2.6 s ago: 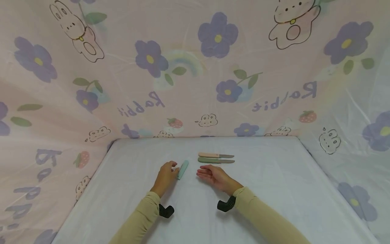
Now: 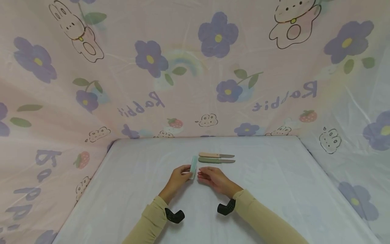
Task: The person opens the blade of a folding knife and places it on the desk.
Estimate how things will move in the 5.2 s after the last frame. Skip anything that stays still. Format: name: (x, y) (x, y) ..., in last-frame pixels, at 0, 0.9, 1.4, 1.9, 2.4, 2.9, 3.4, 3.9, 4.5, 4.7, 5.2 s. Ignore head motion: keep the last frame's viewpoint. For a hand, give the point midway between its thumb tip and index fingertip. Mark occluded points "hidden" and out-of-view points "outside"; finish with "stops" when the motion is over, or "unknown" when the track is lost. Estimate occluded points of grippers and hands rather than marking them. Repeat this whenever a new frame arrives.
light blue folding knife: (194, 167) (204, 179) (205, 180) (205, 180) (206, 181) (206, 189) stops
left hand: (194, 171) (205, 180) (206, 182) (206, 181) (206, 182) (210, 184) (210, 184) (210, 184) (207, 181) (206, 180) (204, 180)
right hand: (202, 170) (208, 181) (209, 182) (211, 182) (212, 182) (212, 182) (212, 183) (214, 183) (217, 181) (218, 181) (224, 181)

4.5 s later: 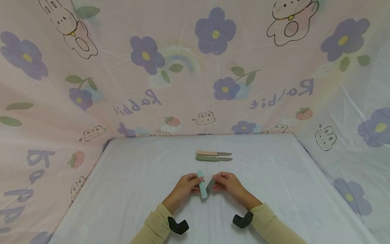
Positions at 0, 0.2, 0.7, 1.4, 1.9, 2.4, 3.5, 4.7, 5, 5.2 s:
light blue folding knife: (203, 185) (203, 185) (204, 186) (206, 182) (207, 178) (208, 174) (213, 170) (214, 164) stops
left hand: (205, 179) (203, 178) (201, 179) (198, 177) (197, 174) (196, 172) (203, 171) (203, 167) stops
right hand: (215, 179) (216, 180) (221, 179) (225, 179) (227, 178) (228, 177) (235, 172) (233, 166) stops

